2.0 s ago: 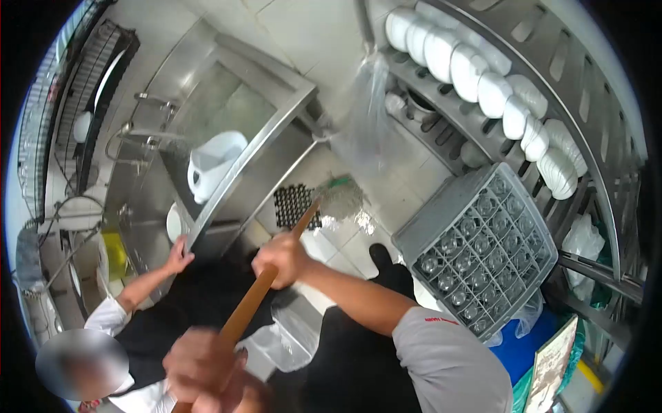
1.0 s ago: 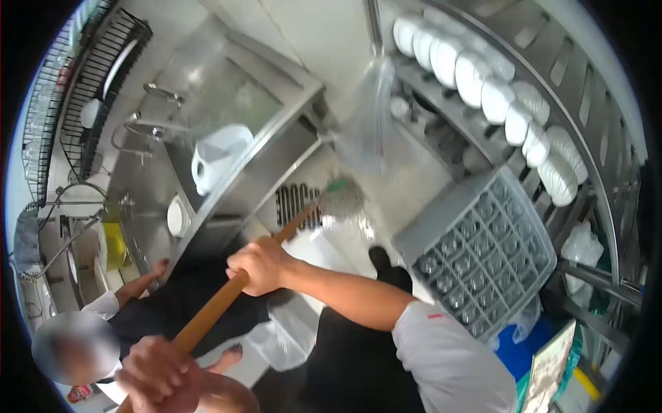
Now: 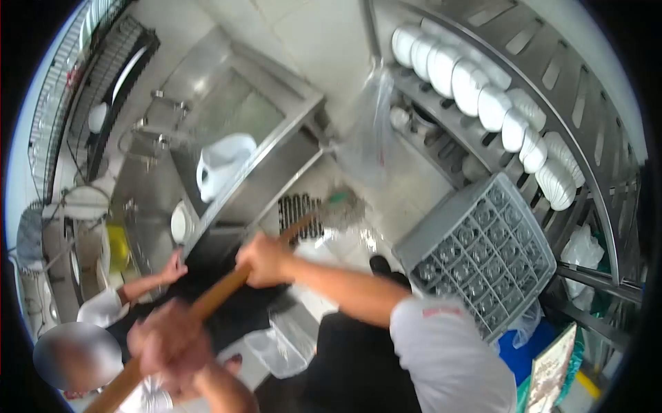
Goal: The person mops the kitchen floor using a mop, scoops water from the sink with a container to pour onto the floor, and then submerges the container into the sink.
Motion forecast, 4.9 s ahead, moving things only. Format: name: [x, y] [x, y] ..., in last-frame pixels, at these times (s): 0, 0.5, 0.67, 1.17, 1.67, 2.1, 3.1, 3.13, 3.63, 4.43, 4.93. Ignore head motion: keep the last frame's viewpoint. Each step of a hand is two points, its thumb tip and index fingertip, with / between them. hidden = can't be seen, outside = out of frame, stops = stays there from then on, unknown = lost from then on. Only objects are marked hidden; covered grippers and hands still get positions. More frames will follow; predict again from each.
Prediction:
wooden-handled string mop: [290, 233] [293, 245] [256, 272] [252, 280] [277, 269] [301, 258] [269, 228] [268, 229] [304, 243] [307, 292] [287, 264]
left hand: [156, 354]/[177, 351] [166, 369]/[176, 366] [189, 330]/[197, 317] [150, 374]/[166, 370] unknown
right hand: [248, 270]/[252, 265] [246, 278]/[257, 280] [269, 258]/[270, 257] [252, 263]/[266, 266] unknown

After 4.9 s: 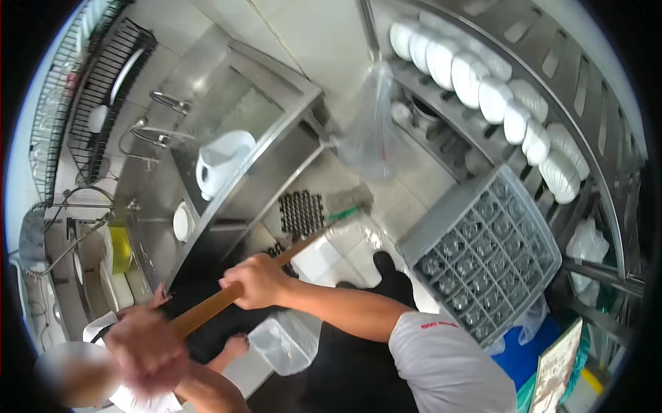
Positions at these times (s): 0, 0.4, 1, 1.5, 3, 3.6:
wooden-handled string mop: [284, 257] [287, 253] [271, 239] [252, 244] [290, 297] [314, 231]
left hand: [129, 360]/[148, 369] [135, 312]/[156, 326] [153, 268]/[172, 277] [165, 269]/[187, 279] unknown
right hand: [228, 288]/[235, 287] [235, 287]/[228, 281] [274, 237]/[273, 234] [258, 246]/[264, 242] [241, 336]/[248, 333] [256, 260]/[266, 260]

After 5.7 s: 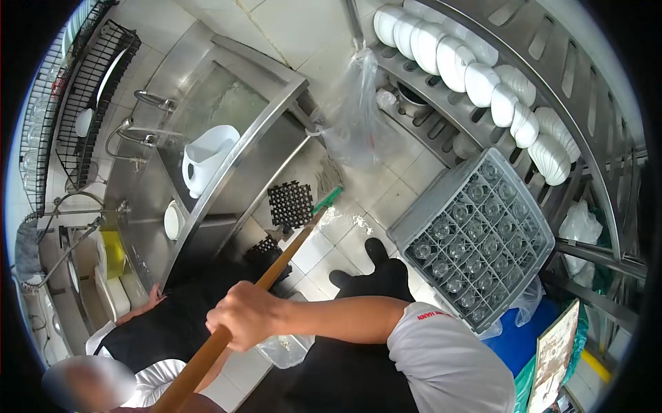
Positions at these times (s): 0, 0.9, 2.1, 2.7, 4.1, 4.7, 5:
wooden-handled string mop: [277, 268] [276, 235] [292, 208] [264, 222] [262, 208] [237, 229] [235, 210]
right hand: [224, 334]/[225, 329] [225, 284]/[222, 279] [220, 246]/[230, 243] [199, 262]/[211, 263] [208, 256]/[200, 244] [244, 232]/[241, 226] [161, 265]/[164, 257]

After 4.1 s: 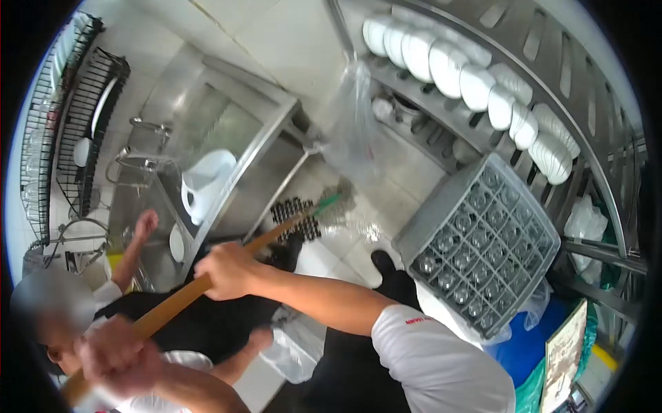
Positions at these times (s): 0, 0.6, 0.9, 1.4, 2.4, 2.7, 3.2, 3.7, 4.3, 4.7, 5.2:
wooden-handled string mop: [260, 243] [237, 263] [233, 250] [246, 265] [269, 299] [299, 292] [276, 257] [256, 251] [354, 126] [378, 181] [362, 161]
left hand: [89, 363]/[107, 370] [145, 340]/[166, 346] unknown
right hand: [212, 287]/[203, 276] [247, 260]/[243, 254] [167, 303]/[169, 294] [260, 252]/[258, 246] [239, 368]/[232, 361] [241, 340]/[248, 337] [225, 300]/[221, 291] [215, 291]/[212, 283] [320, 136]/[336, 157] [398, 137]/[395, 147] [375, 138]/[379, 154]

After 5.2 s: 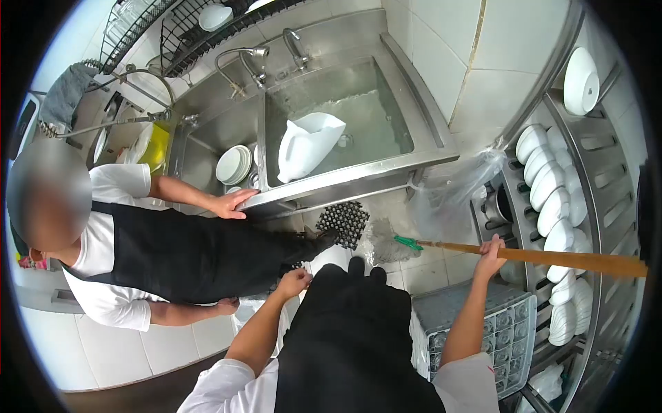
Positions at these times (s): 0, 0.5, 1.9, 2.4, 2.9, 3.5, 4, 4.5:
wooden-handled string mop: [474, 249] [475, 241] [326, 247] [323, 272] [439, 205] [421, 189] [431, 219] [434, 229]
white cut plastic jug: [308, 146] [308, 146] [308, 146] [308, 146] [308, 146] [309, 113] [325, 132] [333, 136]
left hand: [310, 276]/[307, 281] [299, 241]/[295, 240] [298, 266]/[290, 249] [290, 323]/[289, 313] [298, 227]/[296, 218] [306, 105]/[299, 110] [344, 146]/[330, 136] [310, 133]/[312, 140]
right hand: [495, 241]/[488, 254] [498, 225]/[492, 240] [334, 183]/[364, 231] [345, 261]/[379, 280] [472, 182]/[464, 198] [439, 177]/[441, 191] [462, 210]/[457, 230] [457, 215]/[451, 233]

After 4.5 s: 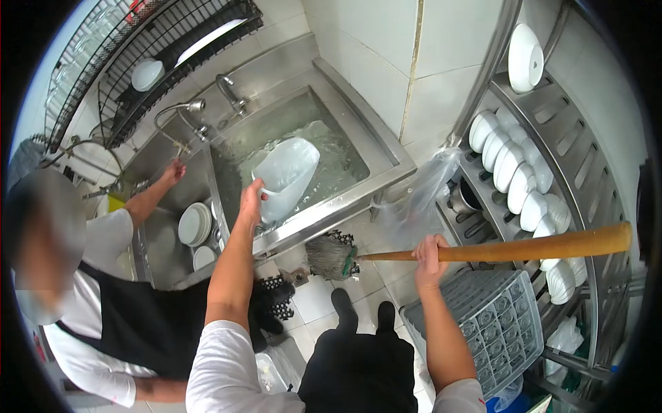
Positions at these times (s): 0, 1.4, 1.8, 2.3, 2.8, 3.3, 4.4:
wooden-handled string mop: [412, 255] [371, 269] stops
white cut plastic jug: [286, 178] [333, 300] [332, 293] [324, 294] [316, 288] [312, 283] [326, 281]
left hand: [262, 183]/[266, 190] [328, 311]/[329, 316] [329, 303]/[330, 305] [323, 301]/[324, 307] [314, 293]/[316, 299] [311, 287]/[313, 292] [324, 285]/[323, 293]
right hand: [431, 235]/[429, 253] [433, 278]/[431, 289] [421, 286]/[416, 296] [423, 288]/[417, 302] [424, 284]/[419, 298] [420, 282]/[414, 296] [422, 279]/[415, 293]

